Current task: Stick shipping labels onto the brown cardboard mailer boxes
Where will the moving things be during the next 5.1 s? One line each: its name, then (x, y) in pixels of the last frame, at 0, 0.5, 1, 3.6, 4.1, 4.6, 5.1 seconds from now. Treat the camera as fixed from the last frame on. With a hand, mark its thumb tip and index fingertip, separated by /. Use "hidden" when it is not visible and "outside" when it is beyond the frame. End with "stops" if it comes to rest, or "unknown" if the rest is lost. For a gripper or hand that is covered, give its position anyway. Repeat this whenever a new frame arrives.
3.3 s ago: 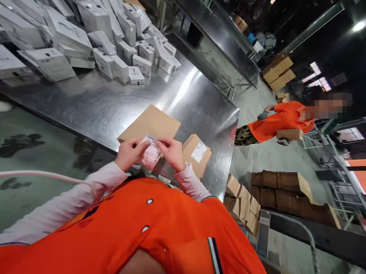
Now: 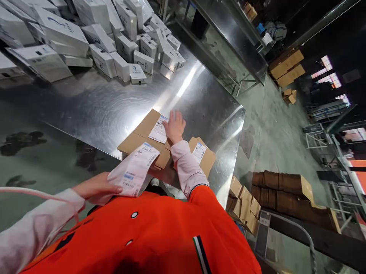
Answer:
strip of white shipping labels: (133, 172) (145, 139) (163, 162) (151, 165) (148, 164) (148, 149) (119, 157)
flat brown cardboard mailer: (148, 137) (161, 145) (203, 166) hidden hidden hidden hidden
flat brown cardboard mailer: hidden hidden hidden (151, 137) (151, 137) (151, 137) (149, 149)
left hand: (125, 187)/(128, 181) (149, 132)/(147, 132) (156, 174)/(157, 164) (153, 166)/(148, 156) (153, 159)/(145, 158) (147, 165)/(146, 162) (126, 150)/(122, 151)
right hand: (163, 121)/(168, 113) (166, 147)/(173, 144) (170, 161)/(169, 158) (146, 162)/(143, 159) (154, 154)/(151, 155) (169, 123)/(170, 123) (144, 146)/(146, 134)

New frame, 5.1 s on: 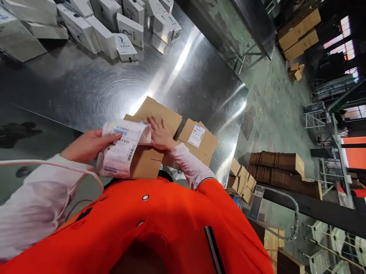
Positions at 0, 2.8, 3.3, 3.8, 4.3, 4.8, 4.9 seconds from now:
strip of white shipping labels: (122, 147) hidden hidden (165, 151) (153, 162) (154, 147) (154, 143)
stack of labeled cardboard mailers: (197, 142) hidden (188, 47) stops

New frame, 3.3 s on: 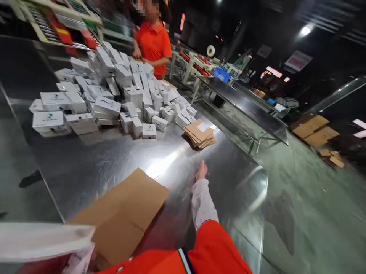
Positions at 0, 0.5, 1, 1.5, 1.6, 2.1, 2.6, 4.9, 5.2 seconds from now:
strip of white shipping labels: hidden outside outside (102, 252) (111, 241) (72, 261) (124, 205) (114, 202) (93, 253)
flat brown cardboard mailer: (121, 217) (121, 217) (121, 217) (121, 217) (121, 217) (121, 217) (155, 225) hidden hidden
flat brown cardboard mailer: hidden hidden hidden hidden hidden hidden hidden (179, 243) (181, 253)

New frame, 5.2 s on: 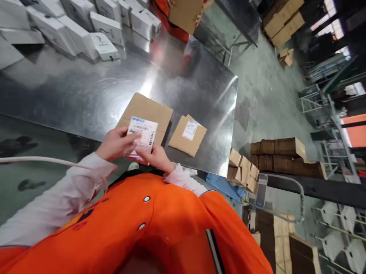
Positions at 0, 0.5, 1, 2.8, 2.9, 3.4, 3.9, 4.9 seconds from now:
strip of white shipping labels: (141, 137) (144, 137) (139, 134) hidden (142, 120) (142, 142) (139, 139) (140, 108)
flat brown cardboard mailer: (147, 118) (147, 118) (147, 118) (186, 134) (186, 136) (188, 132) (188, 132) hidden
flat brown cardboard mailer: hidden hidden hidden (161, 127) (161, 127) (161, 127) (161, 127) (185, 129)
left hand: (144, 139)/(142, 136) (145, 134)/(143, 135) (141, 125)/(137, 130) unknown
right hand: (136, 146)/(138, 141) (144, 128)/(146, 128) (140, 124)/(141, 121) (188, 135)/(196, 131) (173, 138)/(183, 130) (144, 132)/(143, 133) (155, 106)/(158, 106) (192, 136)/(197, 136)

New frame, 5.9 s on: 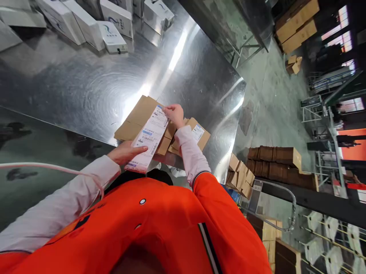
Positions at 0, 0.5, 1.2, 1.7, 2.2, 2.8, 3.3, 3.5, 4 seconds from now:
strip of white shipping labels: (148, 140) (132, 147) (157, 110) (153, 148) (143, 140) (120, 121) (142, 108) (145, 121) (146, 152)
flat brown cardboard mailer: (143, 122) (143, 122) (191, 134) (195, 140) (195, 140) (195, 140) (195, 140) hidden hidden
flat brown cardboard mailer: hidden hidden (151, 123) (151, 123) (151, 123) (151, 123) (186, 139) (195, 143) (199, 143)
left hand: (152, 150)/(149, 146) (129, 158)/(124, 163) (158, 125)/(155, 124) (156, 147)/(151, 145) (144, 150)/(144, 145) (118, 133)/(117, 137) (139, 128)/(137, 128) (147, 141)/(142, 134) (149, 147)/(145, 145)

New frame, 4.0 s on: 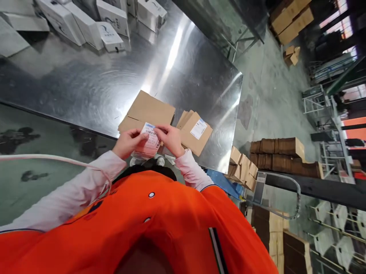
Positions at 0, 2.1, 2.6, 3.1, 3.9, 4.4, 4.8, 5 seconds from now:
strip of white shipping labels: (148, 141) hidden (150, 138) (144, 131) (131, 111) (144, 97) (147, 134) (147, 135)
flat brown cardboard mailer: (148, 115) (178, 115) (193, 130) (193, 130) (193, 130) hidden hidden hidden
flat brown cardboard mailer: hidden hidden (144, 113) (144, 113) (155, 119) (188, 126) (194, 130) (194, 130)
right hand: (153, 129)/(152, 127) (191, 131)/(196, 126) (144, 143)/(148, 137) (151, 109)/(153, 110) (154, 127)/(157, 123) (198, 134)/(200, 133) (147, 135)/(150, 129) (151, 126)/(151, 124)

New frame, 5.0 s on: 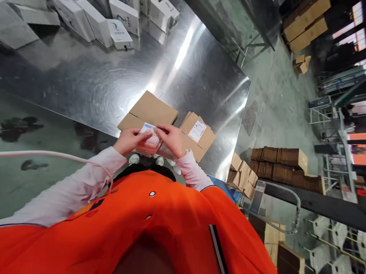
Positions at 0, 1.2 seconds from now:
strip of white shipping labels: (149, 139) (148, 127)
left hand: (155, 133)/(151, 135) (148, 137)/(147, 134)
right hand: (154, 130)/(154, 127) (161, 105)/(164, 106)

